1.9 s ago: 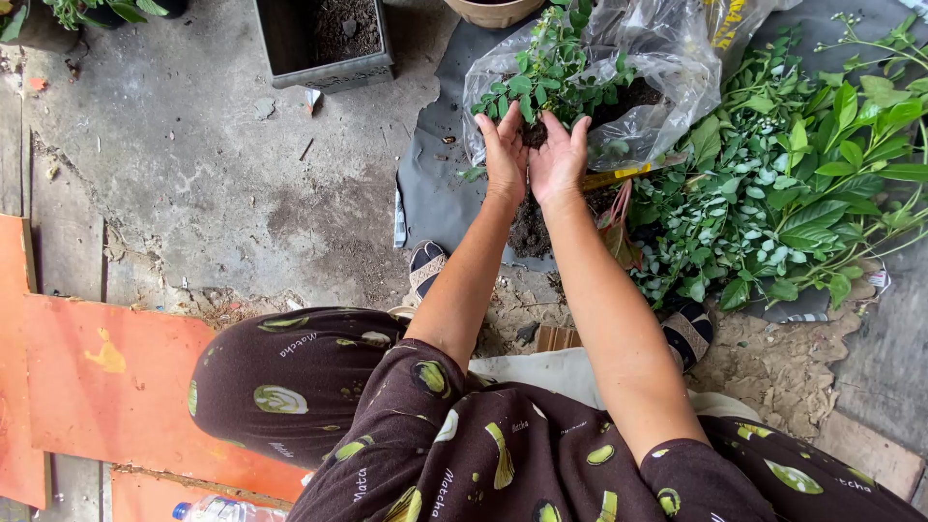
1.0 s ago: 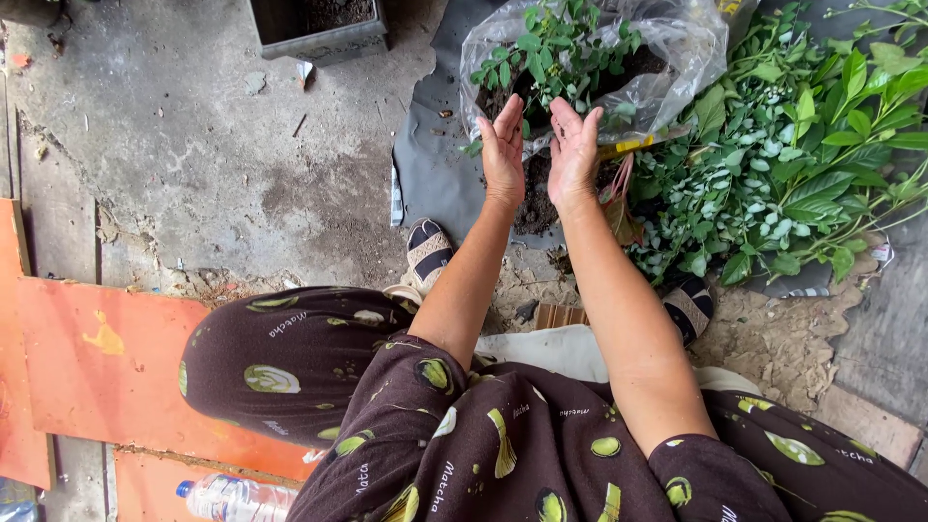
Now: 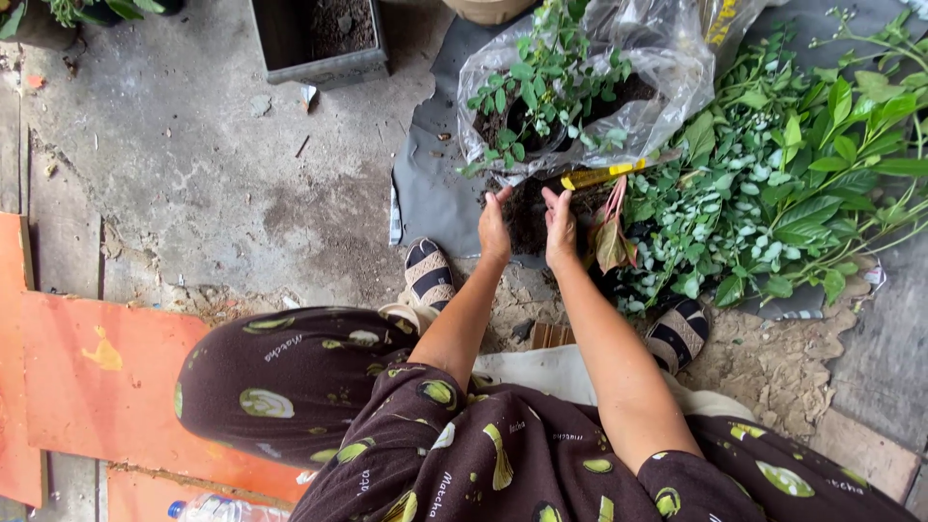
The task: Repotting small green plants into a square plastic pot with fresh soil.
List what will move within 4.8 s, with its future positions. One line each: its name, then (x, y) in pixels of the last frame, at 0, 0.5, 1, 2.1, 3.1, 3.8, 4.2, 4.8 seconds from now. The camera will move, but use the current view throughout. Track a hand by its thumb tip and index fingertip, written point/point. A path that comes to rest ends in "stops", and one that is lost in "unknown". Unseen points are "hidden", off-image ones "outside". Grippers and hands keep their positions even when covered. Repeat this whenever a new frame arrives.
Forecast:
loose dark soil: (526, 218) (520, 210) (524, 216) (554, 165) (528, 244) (528, 244) (507, 231) (512, 229)
left hand: (488, 195)/(508, 187) (496, 202)/(508, 189) (495, 206)/(519, 196) (511, 136)/(544, 119) (497, 173)/(521, 155) (478, 217)/(496, 204) (468, 218)/(486, 204) (490, 229)/(504, 214)
right hand: (571, 193)/(546, 187) (555, 195)/(535, 184) (557, 201)/(525, 195) (607, 128)/(558, 119) (605, 174)/(571, 165) (517, 252)/(542, 216) (516, 260)/(540, 210) (534, 226)/(533, 210)

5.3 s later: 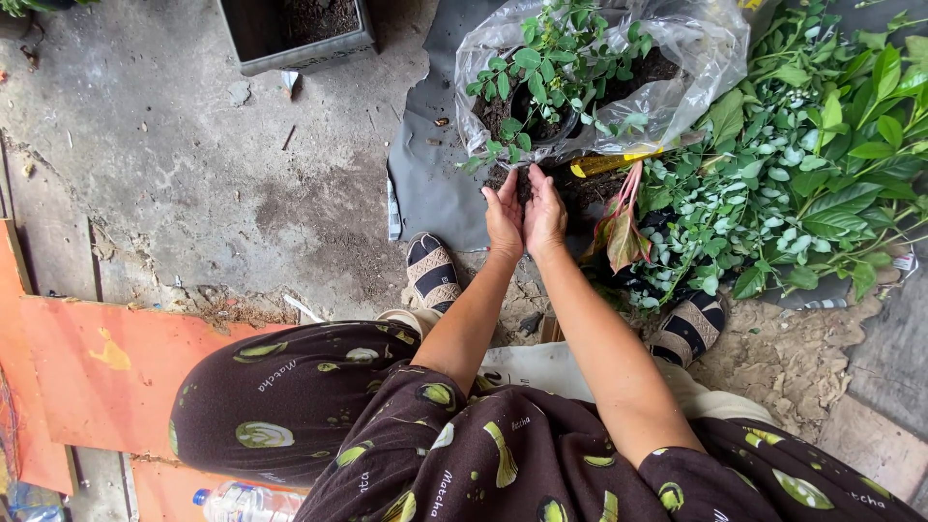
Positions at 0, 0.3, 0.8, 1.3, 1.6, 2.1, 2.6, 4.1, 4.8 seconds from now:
black pot with leafy green plant: (548, 96) (548, 96) (548, 96) (548, 96) (535, 87) (539, 89) (604, 118) (720, 207) (702, 200)
loose dark soil: (523, 188) (535, 172) (538, 116) (554, 205) stops
left hand: (481, 188)/(514, 169) (490, 171)/(525, 151) (490, 106)/(527, 86) (523, 93)/(515, 66) (505, 91)/(491, 74) (510, 101)/(502, 93) (553, 98)/(546, 77) (604, 138)/(596, 88) (619, 153)/(617, 133)
right hand: (553, 176)/(533, 163) (572, 159)/(548, 143) (581, 92)/(554, 75) (565, 105)/(561, 83) (566, 115)/(588, 105) (567, 111)/(579, 94) (617, 110)/(636, 85) (652, 120)/(677, 106) (649, 118)/(680, 107)

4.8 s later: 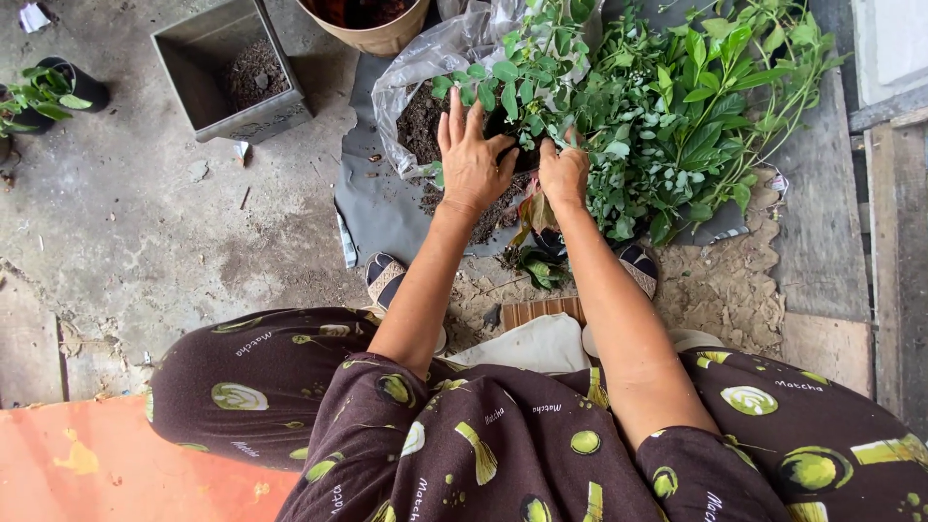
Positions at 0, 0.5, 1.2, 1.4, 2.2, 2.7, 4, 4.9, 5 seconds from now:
black pot with leafy green plant: (522, 125) (525, 122) (508, 111) (505, 95) (474, 75) (459, 83) hidden hidden hidden
left hand: (517, 154)/(513, 141) (512, 145)/(500, 128) (493, 139)/(412, 116) (491, 125)/(410, 114) (456, 99)/(435, 67) (441, 113)/(427, 93) unknown
right hand: (546, 138)/(569, 127) (546, 133)/(569, 125) (537, 125)/(550, 112) (536, 110)/(548, 96) (500, 82)/(511, 82) (494, 88)/(508, 69) unknown

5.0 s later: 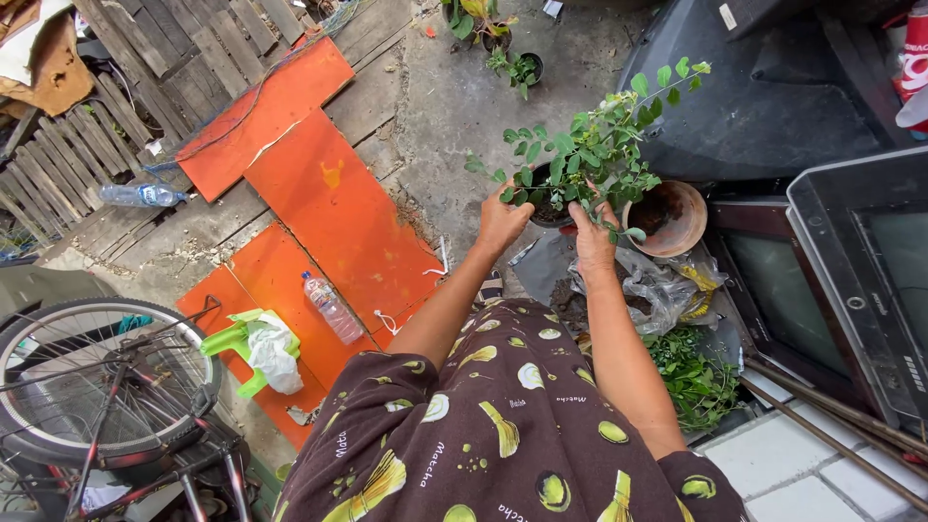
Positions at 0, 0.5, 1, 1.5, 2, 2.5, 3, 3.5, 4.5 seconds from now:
black pot with leafy green plant: (551, 186) (488, 154) (450, 111) (437, 13) outside outside outside outside outside
left hand: (529, 204)/(527, 165) (463, 175)/(461, 133) (431, 138)/(423, 99) (419, 43)/(409, 5) outside outside outside outside outside
right hand: (572, 206)/(586, 181) (510, 170)/(516, 152) (472, 125)/(478, 103) (458, 23)/(463, 1) outside outside outside outside outside

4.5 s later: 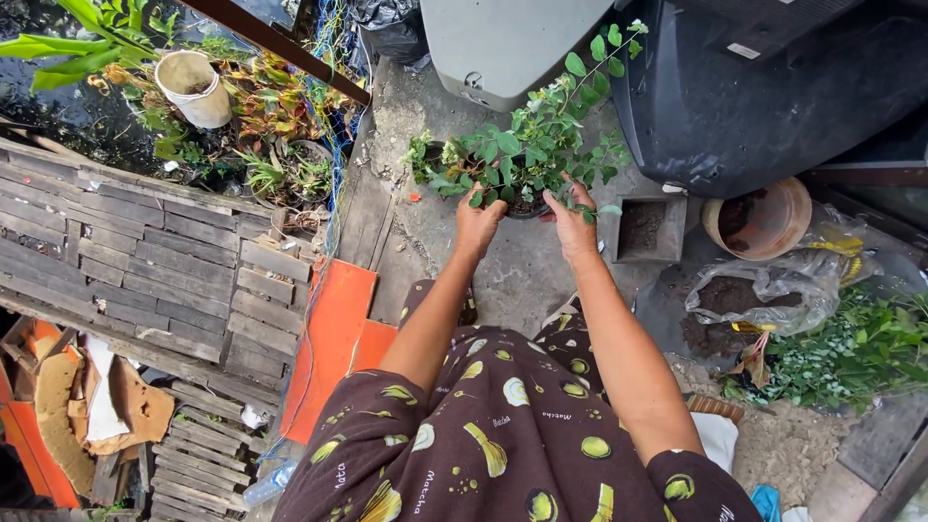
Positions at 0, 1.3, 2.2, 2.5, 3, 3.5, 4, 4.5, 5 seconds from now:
black pot with leafy green plant: (528, 177) (550, 180) (547, 183) (549, 184) (564, 195) (567, 201) (567, 202) (566, 200) (562, 192)
left hand: (502, 203)/(500, 179) (533, 191)/(534, 177) (530, 193)/(530, 182) (533, 196)/(531, 181) (549, 204)/(545, 194) (551, 211)/(546, 203) (551, 211)/(544, 202) (541, 208)/(539, 198) (496, 196)/(493, 190)
right hand: (545, 192)/(556, 169) (563, 189)/(570, 178) (560, 191)/(565, 180) (563, 191)/(567, 184) (577, 202)/(579, 197) (577, 208)/(578, 205) (577, 208)/(580, 204) (576, 207)/(583, 203) (562, 198)/(575, 191)

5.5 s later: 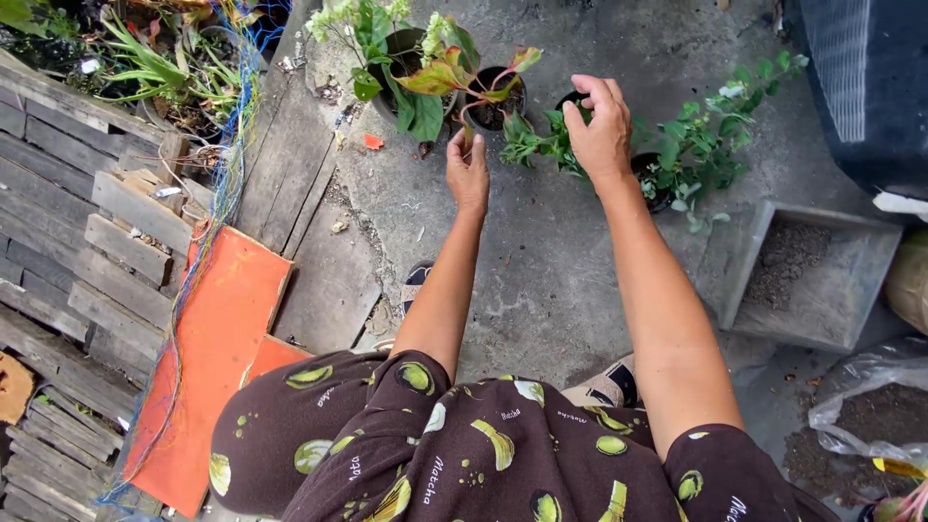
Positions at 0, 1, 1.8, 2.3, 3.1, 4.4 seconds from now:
small black pot with red-yellow-leaved plant: (494, 97) (503, 96) (505, 102) (512, 100) stops
left hand: (479, 136)/(468, 129) (475, 116)/(462, 103) (481, 126)/(469, 115) (483, 119)/(478, 108) (508, 154)/(527, 149) (560, 180)/(555, 166)
right hand: (567, 105)/(575, 79) (529, 76)/(527, 67) (529, 94)/(536, 78) (541, 108)/(545, 90) (628, 121)/(639, 102) (636, 144)/(638, 123)

